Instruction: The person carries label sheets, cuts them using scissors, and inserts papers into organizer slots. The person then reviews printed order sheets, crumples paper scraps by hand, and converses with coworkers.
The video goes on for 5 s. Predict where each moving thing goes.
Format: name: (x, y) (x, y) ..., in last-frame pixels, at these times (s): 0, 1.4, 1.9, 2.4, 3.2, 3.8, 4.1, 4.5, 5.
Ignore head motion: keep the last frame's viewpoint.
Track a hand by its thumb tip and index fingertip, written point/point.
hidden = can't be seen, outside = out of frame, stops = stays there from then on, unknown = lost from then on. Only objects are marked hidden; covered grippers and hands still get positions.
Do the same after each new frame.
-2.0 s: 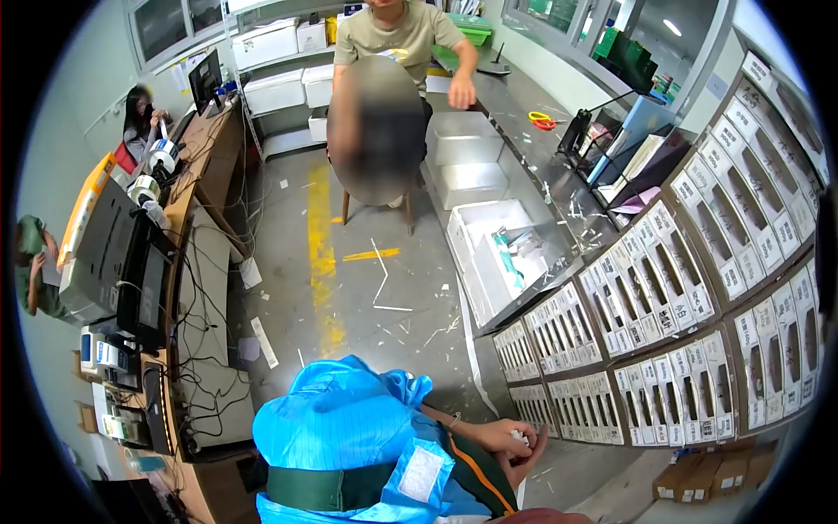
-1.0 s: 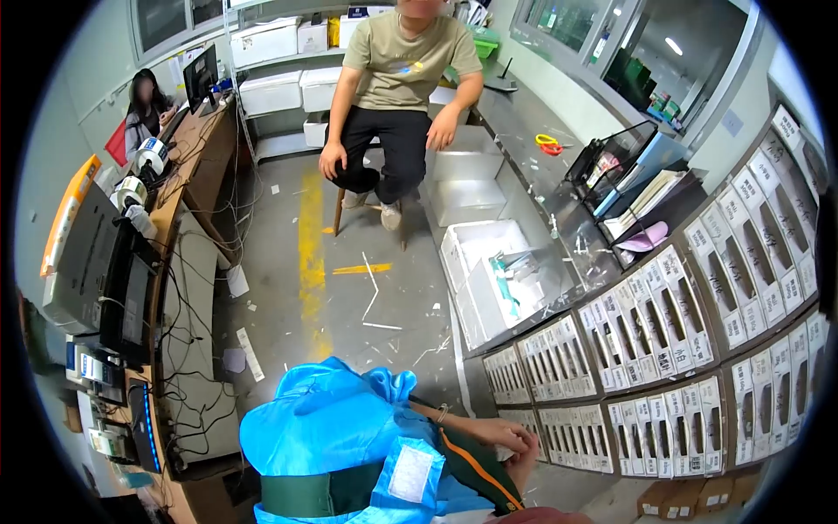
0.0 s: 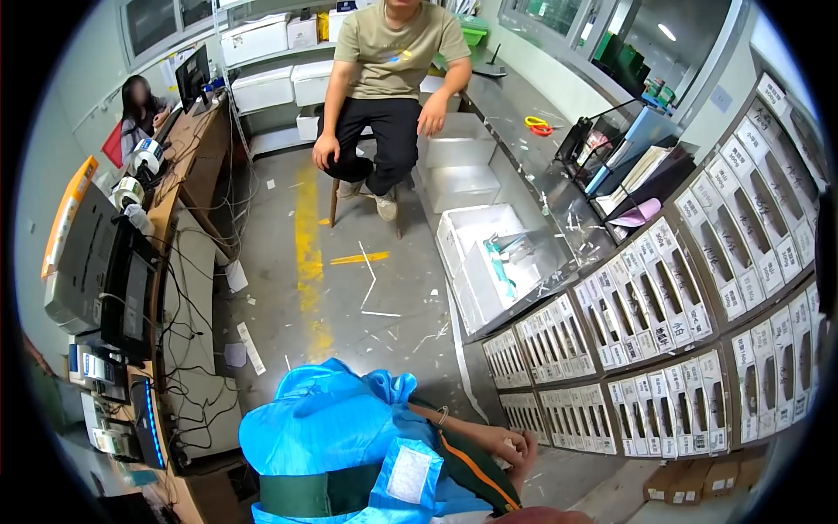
crumpled white paper wad: hidden (501, 470) (498, 469) (494, 466) (496, 452) (489, 396) (491, 396) (481, 372) (477, 394)
left hand: (519, 446)/(527, 442) (517, 453)/(527, 445) (518, 460)/(529, 451) (518, 462)/(529, 455) (518, 448)/(530, 441) (513, 387)/(527, 387) (512, 388)/(528, 381) (509, 365)/(521, 367) (490, 395)/(505, 372)
right hand: (524, 439)/(519, 432) (531, 447)/(518, 442) (520, 449)/(519, 439) (521, 449)/(512, 440) (537, 429)/(515, 425) (532, 383)/(509, 379) (508, 371)/(507, 370) (535, 367)/(525, 361) (495, 383)/(483, 379)

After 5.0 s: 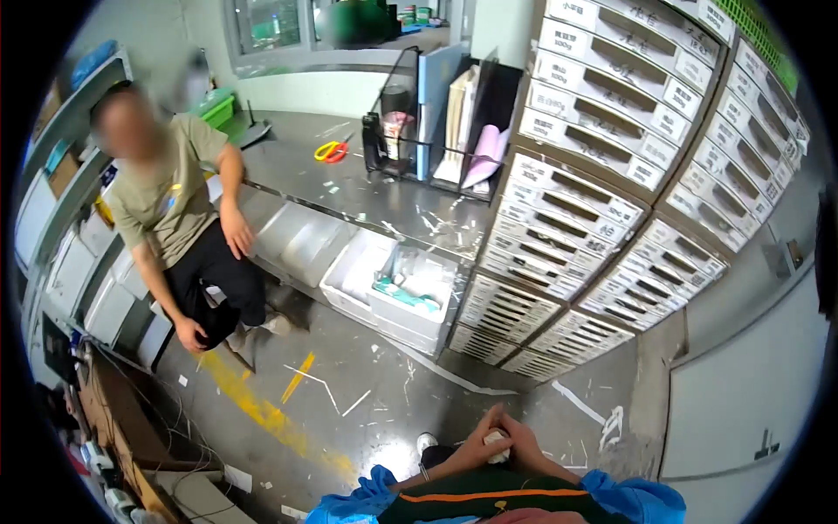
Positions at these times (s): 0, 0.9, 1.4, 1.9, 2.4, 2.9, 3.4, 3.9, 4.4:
crumpled white paper wad: (496, 445) (620, 422) (646, 419) hidden hidden hidden hidden hidden hidden
left hand: (506, 440)/(498, 406) (628, 407)/(620, 385) (658, 404)/(654, 376) (634, 426)/(661, 400) (623, 430)/(645, 409) (607, 443)/(620, 427) (601, 451)/(615, 435) (621, 452)/(639, 431) (614, 455)/(631, 432)
right hand: (499, 420)/(487, 423) (629, 400)/(620, 393) (657, 377)/(644, 382) (664, 402)/(655, 389) (673, 412)/(664, 398) (673, 409)/(680, 400) (675, 406)/(681, 405) (680, 400)/(687, 401) (682, 403)/(690, 404)

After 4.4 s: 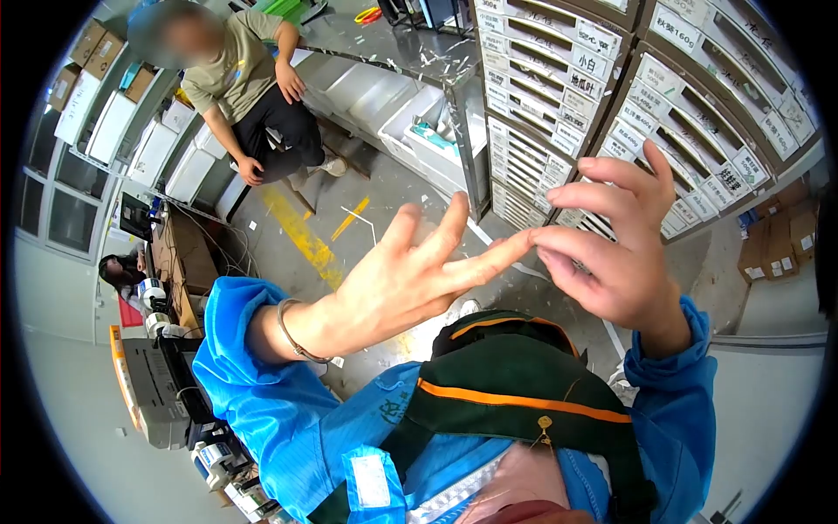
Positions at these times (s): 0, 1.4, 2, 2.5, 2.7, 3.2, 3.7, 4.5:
left hand: (427, 266)/(468, 251) (422, 280)/(474, 256) (448, 307)/(496, 286) (436, 279)/(484, 257) (435, 266)/(481, 242) (430, 269)/(476, 244) (451, 283)/(485, 266) (451, 263)/(497, 240)
right hand: (564, 249)/(556, 240) (564, 253)/(555, 245) (542, 268)/(543, 268) (577, 255)/(585, 262) (577, 229)/(566, 191) (550, 231)/(546, 220) (537, 245)/(524, 229) (563, 244)/(559, 212)

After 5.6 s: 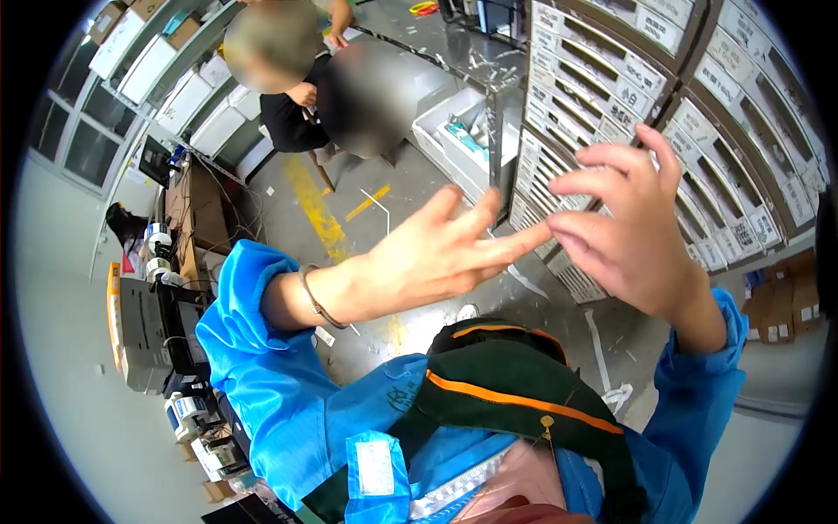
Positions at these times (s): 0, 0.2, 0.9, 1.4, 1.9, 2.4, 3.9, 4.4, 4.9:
left hand: (459, 260)/(512, 244) (472, 272)/(509, 258) (458, 252)/(499, 234) (471, 267)/(508, 251) (460, 257)/(507, 243) (475, 243)/(513, 224) (494, 254)/(522, 236) (498, 252)/(528, 235) (566, 323)/(594, 315)
right hand: (579, 236)/(570, 225) (566, 248)/(564, 240) (570, 277)/(579, 279) (545, 251)/(539, 215) (599, 179)/(575, 173) (584, 225)/(575, 200) (560, 252)/(544, 223) (566, 249)/(551, 224) (614, 294)/(606, 293)

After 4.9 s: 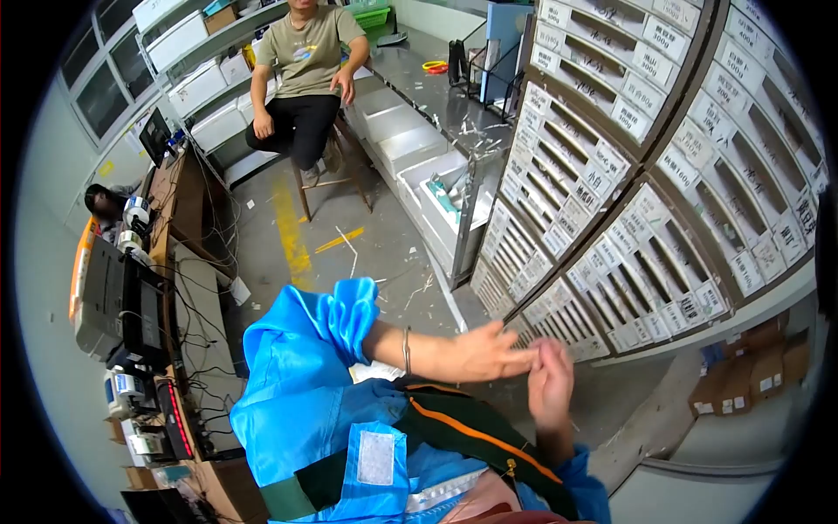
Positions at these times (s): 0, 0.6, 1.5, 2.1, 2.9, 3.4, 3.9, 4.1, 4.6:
left hand: (501, 369)/(528, 365) (512, 408)/(522, 404) (473, 362)/(483, 354) (463, 368)/(468, 354) (526, 421)/(532, 405) (511, 429)/(519, 412) (508, 437)/(513, 428) (511, 438)/(514, 432) (496, 450)/(503, 442)
right hand: (548, 347)/(541, 345) (550, 382)/(544, 384) (509, 313)/(506, 337) (453, 291)/(452, 313) (490, 363)/(480, 376) (514, 375)/(499, 391) (527, 394)/(511, 408) (539, 394)/(520, 406) (529, 407)/(516, 422)

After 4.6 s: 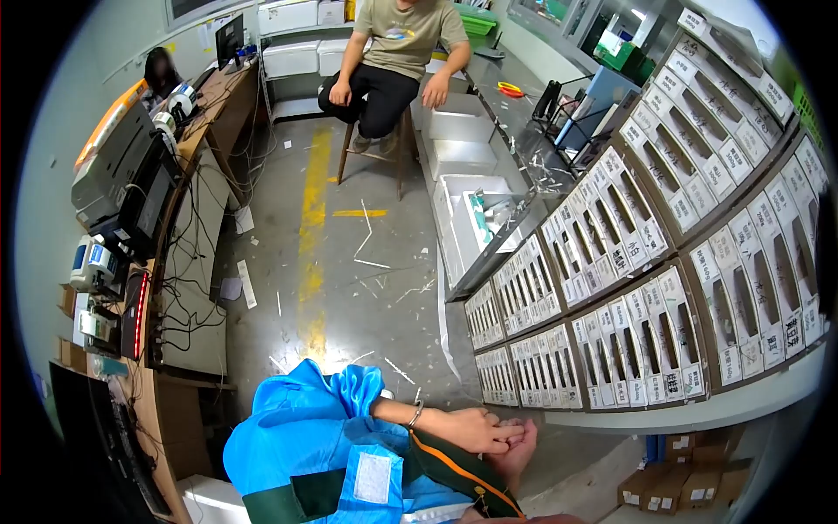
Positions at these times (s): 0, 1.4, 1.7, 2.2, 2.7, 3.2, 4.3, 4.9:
left hand: (487, 450)/(496, 444) (520, 485)/(534, 479) (522, 487)/(536, 483) (523, 491)/(534, 486) (516, 489)/(528, 482) (516, 487)/(528, 481) (520, 488)/(533, 481) (521, 491)/(539, 484)
right hand: (530, 417)/(516, 427) (556, 454)/(546, 463) (560, 458)/(548, 459) (561, 462)/(543, 466) (556, 460)/(540, 468) (556, 458)/(541, 469) (564, 457)/(549, 465) (573, 463)/(553, 468)

